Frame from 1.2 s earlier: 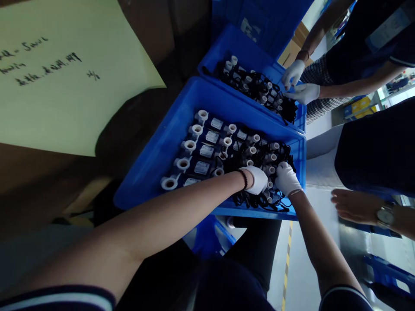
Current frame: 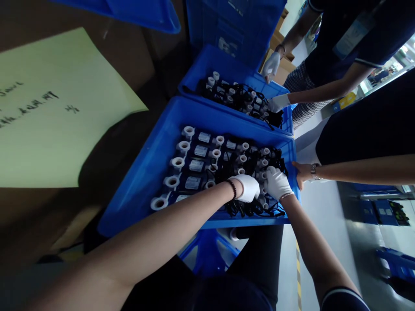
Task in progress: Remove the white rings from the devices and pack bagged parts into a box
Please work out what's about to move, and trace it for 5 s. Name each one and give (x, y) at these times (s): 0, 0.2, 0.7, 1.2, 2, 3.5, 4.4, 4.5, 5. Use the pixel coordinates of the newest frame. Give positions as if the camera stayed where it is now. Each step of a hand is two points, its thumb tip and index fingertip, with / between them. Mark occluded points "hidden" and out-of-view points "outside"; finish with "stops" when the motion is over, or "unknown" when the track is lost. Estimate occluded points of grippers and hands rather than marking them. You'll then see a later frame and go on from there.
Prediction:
left hand: (249, 197)/(255, 200) (250, 197)/(255, 201) (250, 197)/(256, 200) (250, 197)/(257, 200) (258, 187)/(268, 170) (248, 198)/(257, 203) stops
right hand: (266, 181)/(266, 173) (264, 181)/(265, 171) (263, 178)/(269, 175) (263, 178)/(266, 174) (267, 172)/(267, 169) (264, 192)/(267, 190) stops

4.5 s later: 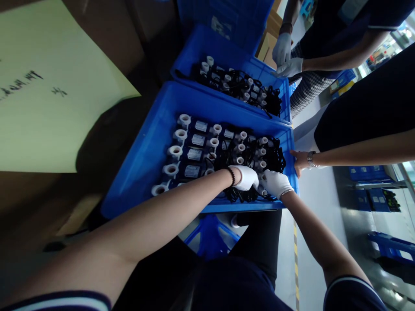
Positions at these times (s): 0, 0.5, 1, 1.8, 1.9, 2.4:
right hand: (262, 179)/(266, 178) (262, 180)/(266, 178) (261, 180)/(263, 176) (256, 180)/(259, 178) stops

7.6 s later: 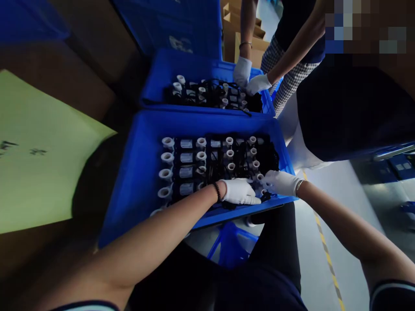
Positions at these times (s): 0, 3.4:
left hand: (261, 206)/(245, 203) (254, 201)/(256, 197)
right hand: (266, 187)/(264, 187) (258, 191)/(262, 179)

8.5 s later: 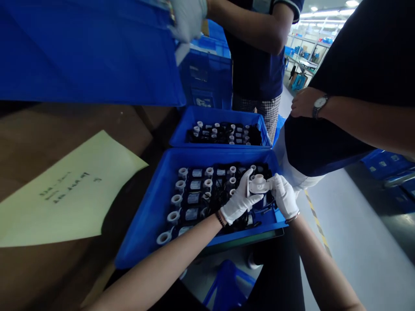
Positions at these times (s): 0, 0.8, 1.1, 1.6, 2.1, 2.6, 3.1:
dark blue pump with white head and black cord: (259, 189) (263, 194) (268, 196) (268, 191) (260, 192) (259, 191) (261, 195)
left hand: (264, 196)/(252, 170) (263, 180)/(267, 174) (271, 186)/(272, 175) (276, 196)/(263, 167) (263, 189)/(250, 169) (259, 187)/(251, 171) (264, 191)/(256, 173)
right hand: (277, 176)/(269, 185) (278, 187)/(276, 188) (282, 189)/(282, 181) (287, 181)/(279, 185) (288, 176)/(271, 184) (279, 184)/(274, 171) (276, 187)/(272, 177)

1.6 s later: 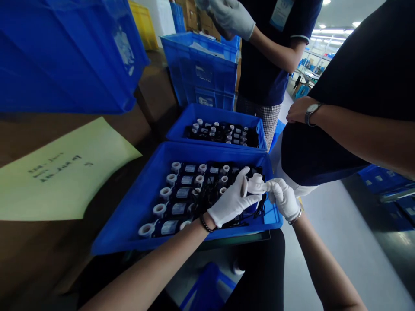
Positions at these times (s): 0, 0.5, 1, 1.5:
dark blue pump with white head and black cord: (255, 192) (248, 192) (246, 191) (248, 195)
left hand: (261, 196)/(253, 168) (250, 189)/(240, 168) (245, 187)/(241, 171) (250, 190)/(246, 174)
right hand: (274, 183)/(268, 188) (276, 178)/(260, 186) (266, 185)/(263, 173) (263, 188)/(262, 179)

